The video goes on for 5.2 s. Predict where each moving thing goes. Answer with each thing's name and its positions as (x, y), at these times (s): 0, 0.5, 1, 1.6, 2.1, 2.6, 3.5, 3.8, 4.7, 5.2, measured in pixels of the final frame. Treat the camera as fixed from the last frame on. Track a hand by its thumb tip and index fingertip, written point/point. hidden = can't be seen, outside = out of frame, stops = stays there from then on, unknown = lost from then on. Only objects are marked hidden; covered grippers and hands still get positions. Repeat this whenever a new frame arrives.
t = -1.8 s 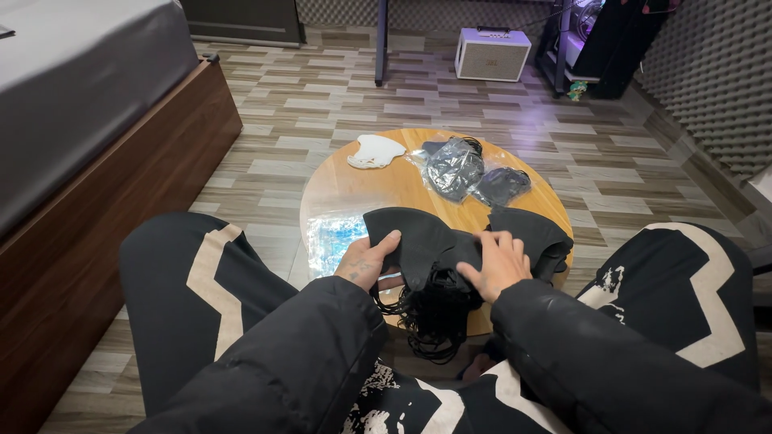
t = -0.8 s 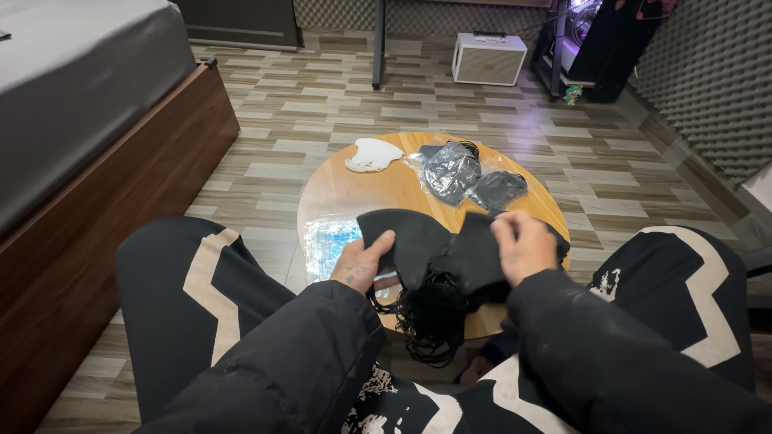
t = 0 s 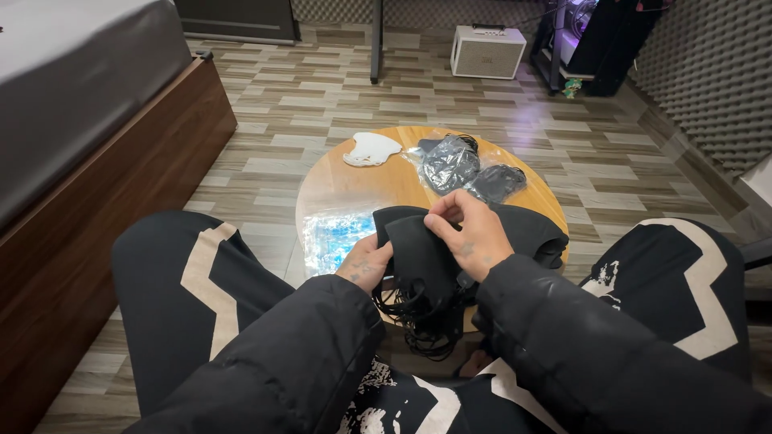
stack of black face masks: (404, 229) (421, 249) (428, 252) (429, 252) (405, 241) (405, 243) (410, 248) (416, 248) (426, 249) (428, 244)
black face mask: (423, 254) (424, 252) (428, 252) (429, 252) (405, 241) (405, 243) hidden hidden hidden hidden
black face mask: hidden hidden hidden hidden (461, 254) (466, 250) (416, 252) (419, 250) (426, 249) (428, 244)
left hand: (417, 225)/(417, 234) (416, 214)/(411, 237) (386, 207)/(395, 204) (426, 235)/(421, 247) (401, 228)/(392, 236) (401, 231)/(394, 238) (404, 234)/(400, 243) (427, 237)/(425, 242) (385, 205)/(396, 201) (421, 239)/(416, 250)
right hand: (426, 222)/(433, 216) (433, 218)/(440, 214) (441, 218)/(434, 228) (440, 206)/(435, 221) (468, 268)/(484, 239) (476, 262)/(495, 239) (431, 229)/(437, 223) (435, 226)/(443, 217) (440, 224)/(433, 232) (442, 208)/(438, 217)

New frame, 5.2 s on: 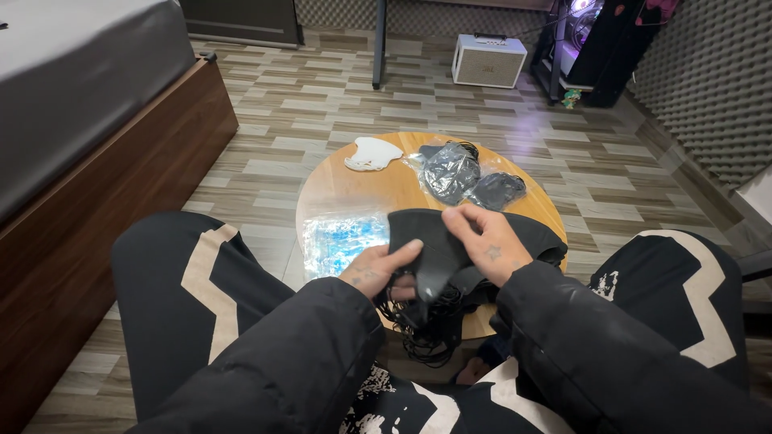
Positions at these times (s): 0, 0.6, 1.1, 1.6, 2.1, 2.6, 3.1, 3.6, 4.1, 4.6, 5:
stack of black face masks: (428, 250) (400, 234) (402, 233) (396, 229) (410, 241) (423, 245) (423, 250) (423, 252) (422, 252) (411, 248) (411, 249)
black face mask: (428, 250) (400, 234) (402, 233) (396, 228) hidden hidden hidden hidden hidden hidden hidden
black face mask: hidden (458, 260) (466, 254) (487, 251) (421, 245) (425, 245) (423, 250) (423, 252) (422, 252) (411, 248) (411, 249)
left hand: (422, 245)/(416, 255) (401, 230)/(392, 237) (394, 231)/(391, 239) (389, 224)/(388, 232) (417, 232)/(419, 244) (402, 204)/(419, 242) (416, 226)/(415, 238) (385, 207)/(398, 206) (420, 238)/(414, 250) (410, 237)/(400, 247) (412, 238)/(402, 246)
right hand: (443, 214)/(439, 223) (463, 274)/(482, 242) (483, 247)/(482, 240) (499, 226)/(492, 219) (433, 217)/(441, 209) (436, 217)/(442, 202) (440, 222)/(438, 226) (434, 218)/(424, 230) (438, 214)/(436, 216) (462, 279)/(480, 243) (479, 257)/(489, 236)

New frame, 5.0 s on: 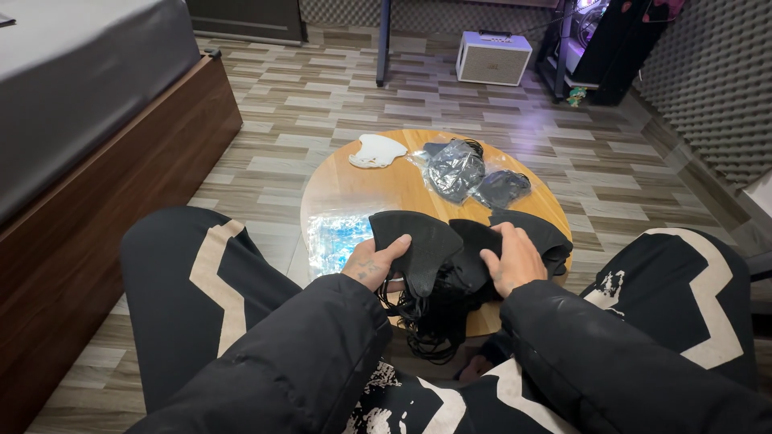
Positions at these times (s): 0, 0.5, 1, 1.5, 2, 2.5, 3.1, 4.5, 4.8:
stack of black face masks: (417, 245) (413, 241) (407, 227) (425, 245) (433, 254) (431, 255) (435, 254) (413, 239) (414, 239)
black face mask: (475, 248) (490, 241) (436, 268) (432, 250) (433, 254) (431, 255) (435, 254) (413, 239) (414, 239)
left hand: (419, 234)/(408, 242) (412, 229)/(401, 239) (414, 232)/(408, 239) (414, 218)/(413, 244) (438, 216)/(429, 229) (392, 204)/(404, 207) (432, 241)/(427, 250) (407, 232)/(400, 237) (410, 232)/(402, 236)
right hand: (484, 253)/(495, 233) (520, 224)/(517, 212) (454, 250)/(447, 240) (452, 230)/(458, 226) (449, 227)/(449, 242) (449, 226)/(442, 241) (451, 221)/(445, 235) (464, 270)/(503, 232) (500, 236)/(502, 231)

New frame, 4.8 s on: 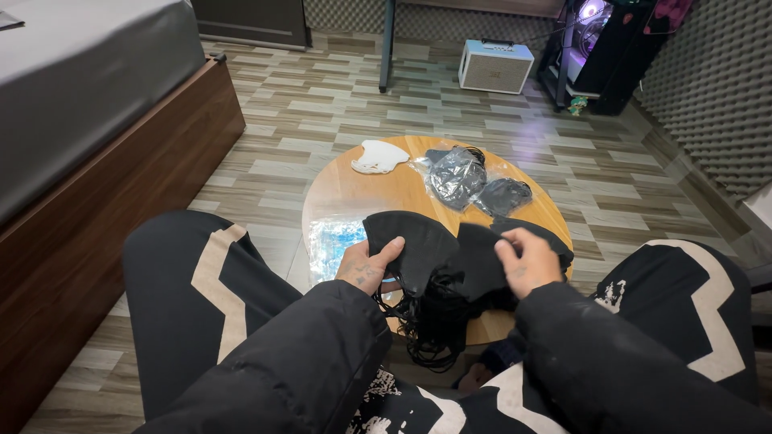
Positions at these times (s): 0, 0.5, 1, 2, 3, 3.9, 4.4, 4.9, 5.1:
stack of black face masks: (414, 245) (408, 238) (425, 254) (433, 265) (414, 243) (413, 245) (409, 239) (405, 228) (417, 250)
black face mask: (482, 257) (465, 285) (429, 256) (433, 265) (414, 243) (413, 245) (409, 239) hidden hidden
black face mask: hidden hidden hidden hidden (462, 264) (472, 258) (486, 248) (427, 268) (424, 262)
left hand: (409, 239)/(401, 242) (408, 232)/(399, 239) (434, 248)/(429, 249) (400, 216)/(413, 217) (406, 241)/(399, 247) (407, 242)/(398, 245) (402, 238)/(392, 241) (406, 237)/(402, 246) (409, 245)/(409, 255)
right hand: (499, 243)/(501, 238) (473, 253)/(462, 257) (444, 236)/(456, 232) (448, 242)/(437, 253) (464, 268)/(473, 253) (484, 261)/(490, 258) (513, 234)/(511, 226) (448, 251)/(440, 243) (451, 244)/(455, 237)

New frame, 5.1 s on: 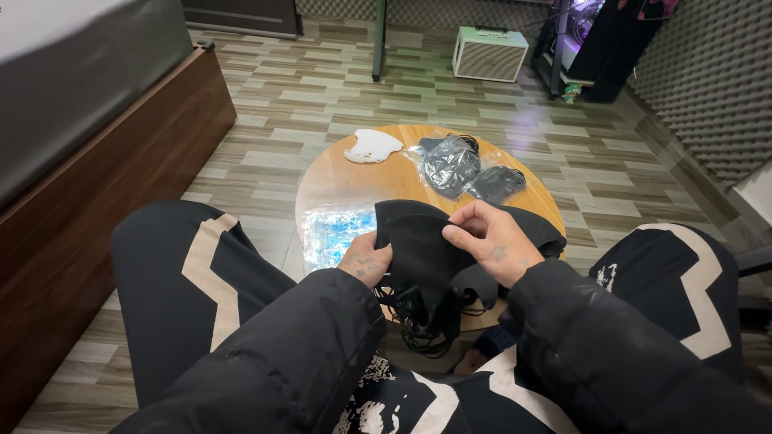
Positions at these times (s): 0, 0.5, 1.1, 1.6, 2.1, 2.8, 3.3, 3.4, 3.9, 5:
stack of black face masks: (414, 239) (430, 246) (436, 251) (431, 249) (437, 247) (409, 233) (408, 233) (407, 233) (396, 227) (429, 249)
black face mask: (421, 251) (432, 248) (436, 251) (431, 249) (437, 247) (409, 233) (408, 233) (407, 233) (396, 227) hidden
black face mask: hidden hidden hidden hidden hidden (460, 259) (466, 264) (469, 264) (488, 262) (433, 250)
left hand: (406, 234)/(406, 244) (435, 236)/(431, 252) (412, 203)/(412, 216) (400, 201)/(412, 196) (439, 234)/(433, 240) (419, 229)/(407, 238) (419, 228)/(408, 237) (417, 228)/(406, 237) (401, 223)/(390, 232) (431, 229)/(428, 239)
right hand: (448, 232)/(452, 225) (455, 228)/(462, 226) (452, 226)/(446, 235) (442, 227)/(433, 235) (443, 217)/(438, 224) (464, 273)/(483, 242) (478, 254)/(485, 243) (480, 249)/(484, 242) (503, 239)/(499, 234) (448, 220)/(459, 219)

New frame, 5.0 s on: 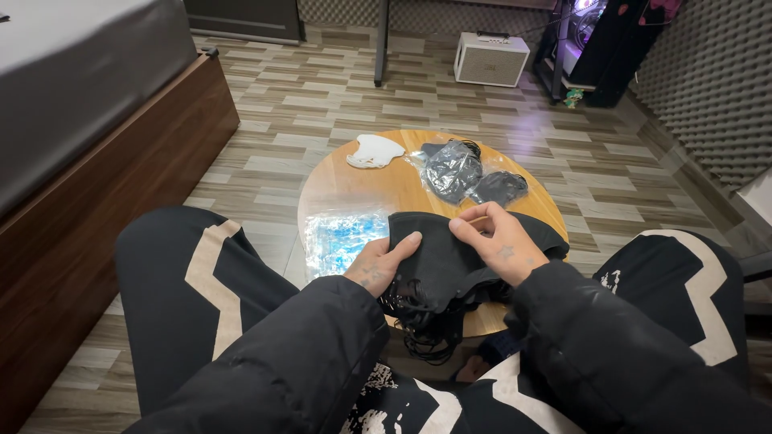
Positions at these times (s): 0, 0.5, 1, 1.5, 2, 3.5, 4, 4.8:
stack of black face masks: (431, 253) (437, 256) (435, 251) (407, 236) (411, 236) (409, 233) (407, 226) (431, 248)
black face mask: (434, 254) (437, 256) (435, 251) (407, 236) (411, 236) (409, 233) hidden hidden
black face mask: hidden hidden hidden (458, 266) (458, 266) (486, 241) (438, 254) (434, 250)
left hand: (432, 234)/(430, 244) (397, 205)/(409, 201) (403, 210)/(428, 227) (407, 235)/(400, 246) (405, 237)/(401, 244) (405, 233)/(400, 243) (417, 234)/(410, 245) (422, 207)/(421, 232)
right hand: (449, 225)/(460, 223) (455, 232)/(446, 242) (449, 226)/(444, 239) (466, 240)/(474, 239) (466, 272)/(483, 248) (519, 222)/(518, 219) (456, 235)/(448, 231) (454, 223)/(465, 221)

